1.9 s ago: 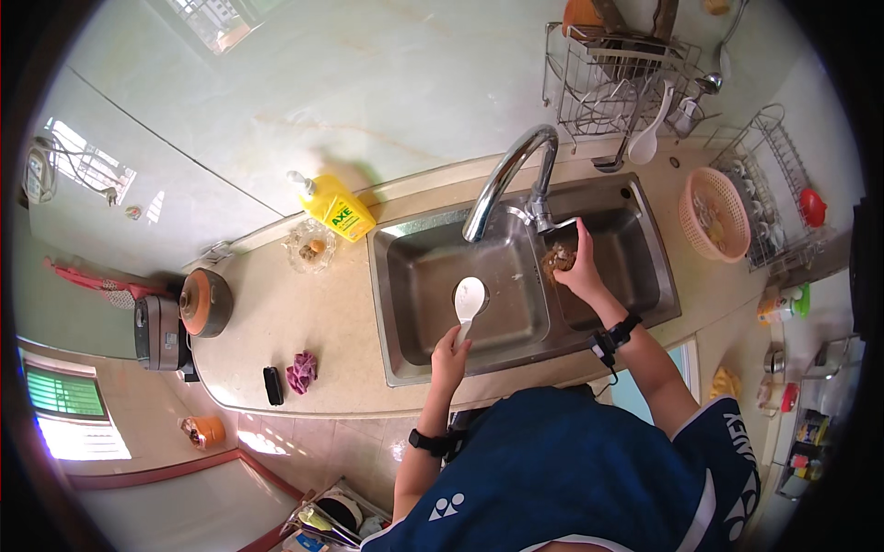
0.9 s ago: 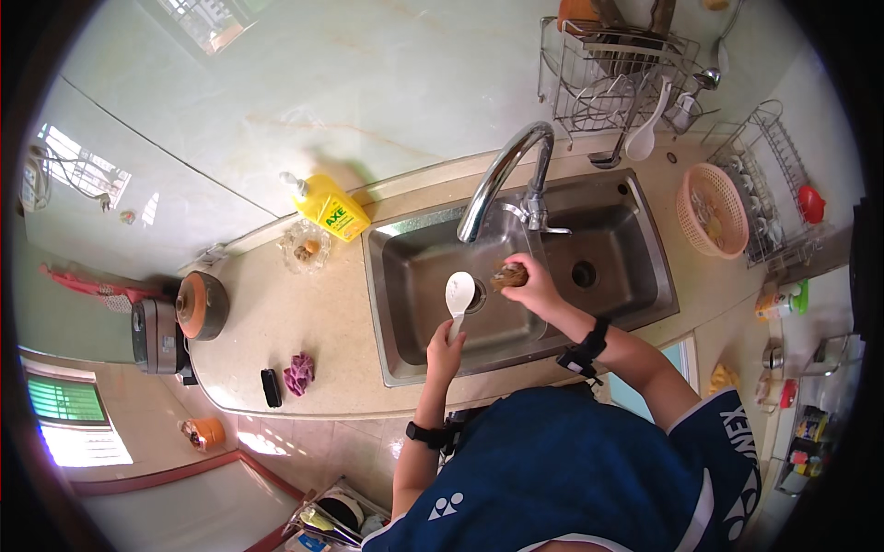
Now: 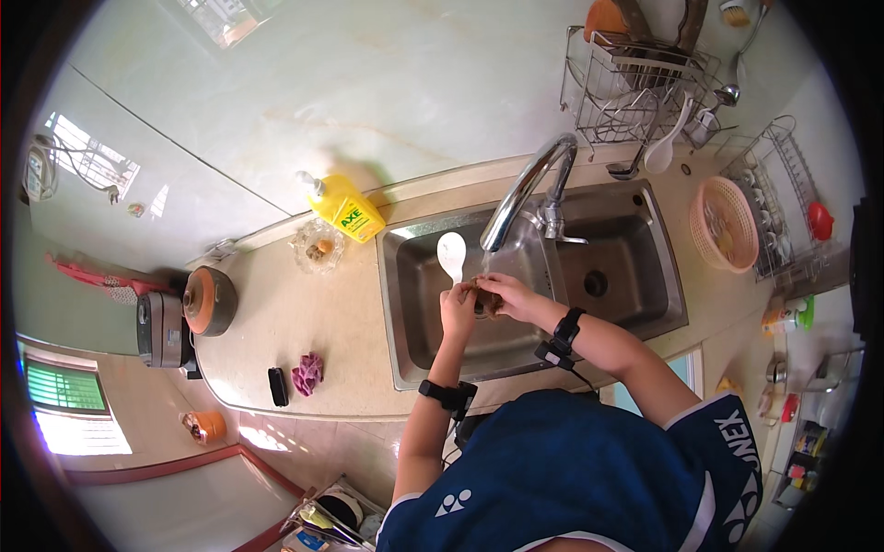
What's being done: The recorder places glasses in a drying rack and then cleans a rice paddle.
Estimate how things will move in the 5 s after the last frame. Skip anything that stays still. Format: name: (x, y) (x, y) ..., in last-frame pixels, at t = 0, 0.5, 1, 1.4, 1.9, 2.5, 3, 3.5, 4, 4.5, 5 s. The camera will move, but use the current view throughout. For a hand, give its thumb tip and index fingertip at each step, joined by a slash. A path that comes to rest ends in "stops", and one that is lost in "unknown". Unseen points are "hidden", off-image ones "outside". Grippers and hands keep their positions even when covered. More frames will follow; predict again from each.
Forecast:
white plastic rice paddle: (452, 262) (435, 270) (442, 268) (449, 266) (456, 288) (476, 291) (475, 268) (472, 298) (483, 316) (430, 299) (358, 214)
brown scouring pad: (482, 298) (480, 296) (474, 299) (478, 300) (488, 305) (596, 282) (577, 320) hidden hidden hidden hidden
left hand: (473, 292)/(468, 287) (458, 299)/(452, 296) (463, 302)/(458, 298) (467, 301)/(461, 296) (463, 317)/(452, 304) (476, 319)/(469, 306) (481, 284)/(476, 278) (474, 320)/(466, 311) (478, 339)/(476, 331) (437, 350)/(437, 334) (308, 202)/(315, 171)
right hand: (485, 278)/(481, 281) (493, 280)/(494, 281) (478, 303)/(483, 298) (486, 291)/(481, 285) (477, 292)/(476, 286) (610, 261)/(607, 260) (572, 314)/(571, 307) (555, 254)/(558, 255) (555, 254)/(554, 254) (434, 306)/(428, 299) (353, 224)/(351, 211)

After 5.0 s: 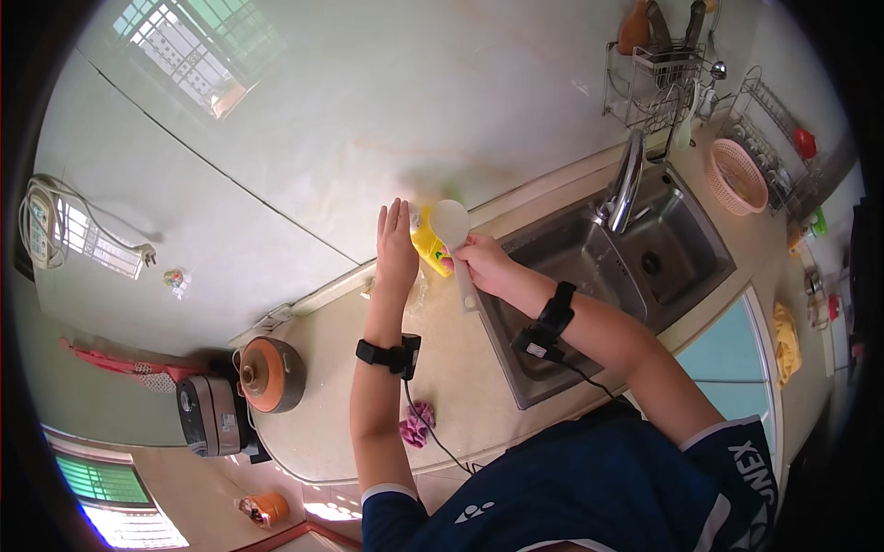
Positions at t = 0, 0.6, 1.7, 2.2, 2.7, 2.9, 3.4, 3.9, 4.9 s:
white plastic rice paddle: (454, 241) (439, 236) (594, 290) (604, 300) (599, 312) (600, 316) (597, 312) (590, 313) (582, 315)
brown scouring pad: hidden hidden hidden hidden (649, 297) (648, 306) (658, 271) (606, 312) (593, 300)
left hand: (400, 237)/(404, 204) (409, 238)/(412, 206) (589, 321)/(595, 323) (607, 330)/(612, 332) (602, 332)/(608, 338) (605, 337)/(609, 339) (602, 321)/(606, 321) (600, 322)/(603, 328) (590, 322)/(590, 327)
right hand: (452, 252)/(445, 241) (434, 244)/(428, 232) (598, 277)/(597, 268) (598, 288)/(599, 281) (638, 279)/(636, 272) (637, 308)/(634, 300) (652, 278)/(647, 269) (603, 313)/(597, 306) (588, 303)/(585, 300)

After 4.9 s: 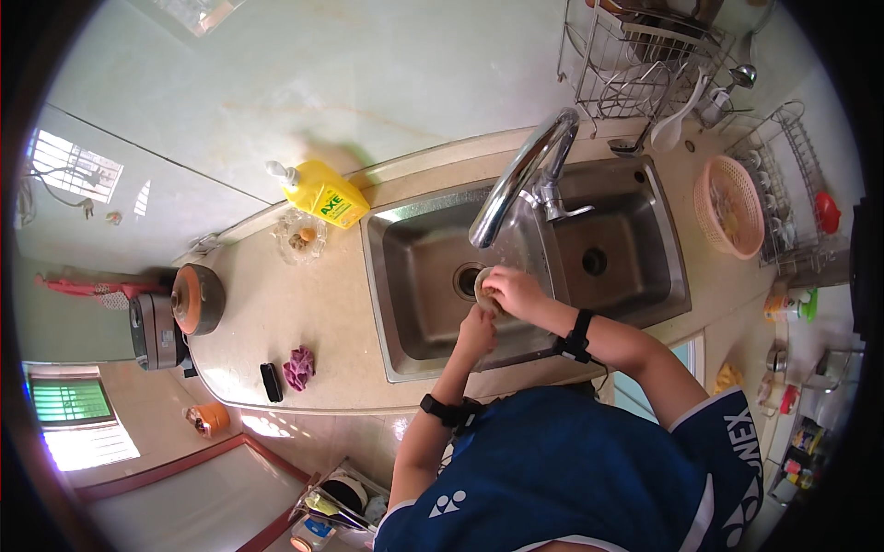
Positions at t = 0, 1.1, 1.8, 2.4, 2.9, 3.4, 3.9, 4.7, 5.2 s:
brown scouring pad: (489, 293) (485, 274) (507, 265) (486, 295) (483, 278) (486, 268) (496, 269) (501, 273) (514, 285)
left hand: (490, 310)/(491, 315) (485, 306)/(484, 312) (490, 306)/(491, 311) (485, 305)/(469, 294) (488, 305)/(472, 297) (490, 306)/(472, 295) (491, 306)/(474, 294) (497, 307)/(481, 292) (487, 291)/(478, 280)
right hand: (491, 290)/(488, 286) (493, 276)/(488, 273) (509, 267)/(506, 259) (495, 297)/(491, 287) (491, 278)/(485, 272) (489, 276)/(483, 270) (499, 269)/(494, 264) (499, 269)/(499, 265) (513, 263)/(506, 268)

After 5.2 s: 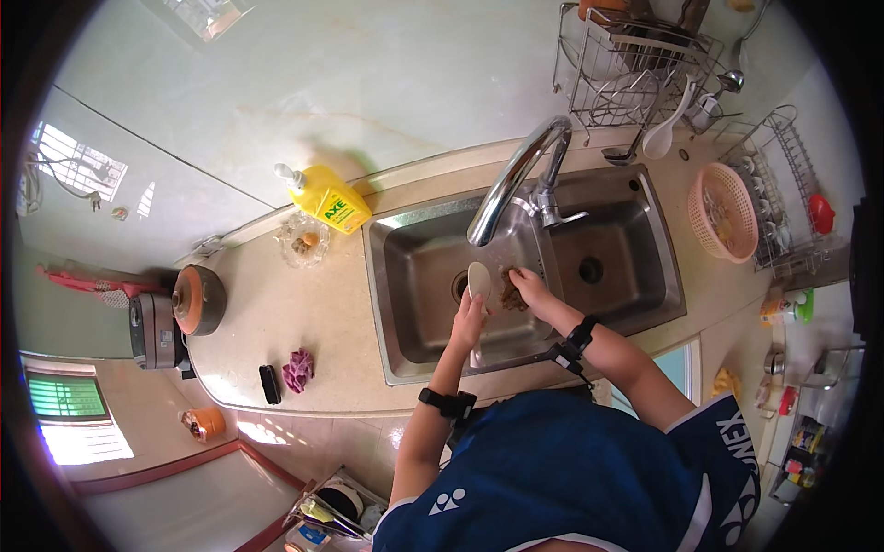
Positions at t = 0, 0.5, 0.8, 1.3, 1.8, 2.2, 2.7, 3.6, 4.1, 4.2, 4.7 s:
white plastic rice paddle: (479, 295) (493, 292) (493, 292) (486, 292) (478, 298) (480, 292) (468, 275) (477, 285) (474, 292) (469, 287) (484, 283)
brown scouring pad: (511, 291) (509, 300) (504, 261) (484, 269) (476, 285) (480, 270) (483, 298) (487, 267) (520, 270) (542, 277) (510, 277)
left hand: (485, 298)/(476, 288) (498, 307)/(476, 280) (499, 307)/(496, 307) (486, 301)/(485, 310) (481, 301)/(478, 307) (479, 303)/(476, 303) (464, 282)/(473, 293) (474, 288)/(479, 298) (471, 291)/(479, 305) (468, 287)/(478, 303) (466, 276)/(491, 288)
right hand: (510, 270)/(504, 276) (494, 275)/(493, 274) (494, 261)/(499, 264) (487, 276)/(484, 272) (479, 287)/(479, 285) (483, 275)/(482, 273) (484, 295)/(481, 288) (487, 267)/(488, 262) (522, 264)/(525, 256) (548, 261)/(553, 255) (511, 283)/(512, 264)

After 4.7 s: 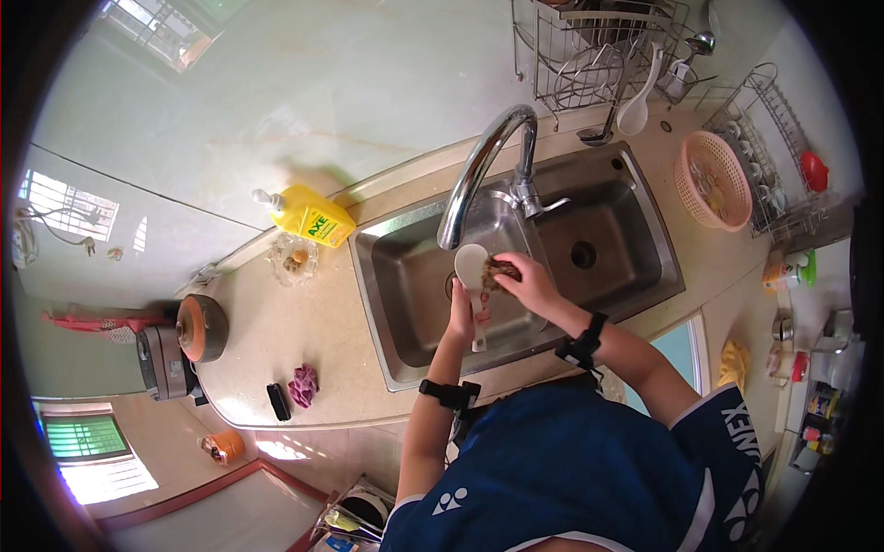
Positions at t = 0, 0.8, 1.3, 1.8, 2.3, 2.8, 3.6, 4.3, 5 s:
brown scouring pad: (499, 272) (481, 251) (485, 262) (462, 284) (489, 278) (458, 267) (489, 276) (473, 255) (559, 231)
left hand: (455, 275)/(481, 285) (461, 280)/(488, 296) (462, 280)/(483, 288) (469, 287)/(485, 294) (456, 284)/(467, 284) (476, 282)/(497, 294) (450, 267)/(480, 275) (447, 261)/(475, 267) (465, 278)/(469, 279)
right hand: (499, 277)/(499, 259) (482, 255)/(481, 245) (486, 264)/(487, 254) (473, 282)/(467, 279) (481, 276)/(485, 265) (462, 278)/(454, 269) (492, 284)/(491, 274) (466, 254)/(466, 249) (550, 219)/(567, 193)

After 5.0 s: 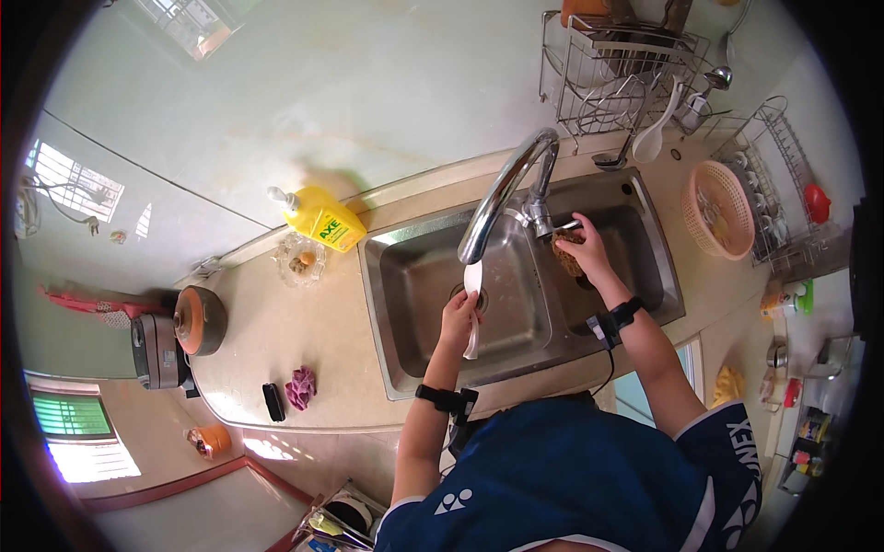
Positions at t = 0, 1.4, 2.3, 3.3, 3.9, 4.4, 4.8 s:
white plastic rice paddle: (472, 291) (476, 289) (474, 288) (490, 298) (440, 297) (442, 296) (474, 297)
brown scouring pad: (568, 253) (489, 265) hidden (564, 291) stops
left hand: (473, 292)/(476, 294) (472, 288)/(471, 295) (485, 297)/(458, 275) (470, 288)/(473, 284) (424, 300)/(418, 296) (426, 298)/(420, 296) (463, 282)/(457, 286)
right hand: (560, 240)/(577, 215) (478, 265)/(480, 259) (534, 300)/(538, 285) (509, 320)/(509, 324) (478, 298)/(473, 294) (479, 295)/(476, 290) (507, 315)/(507, 305)

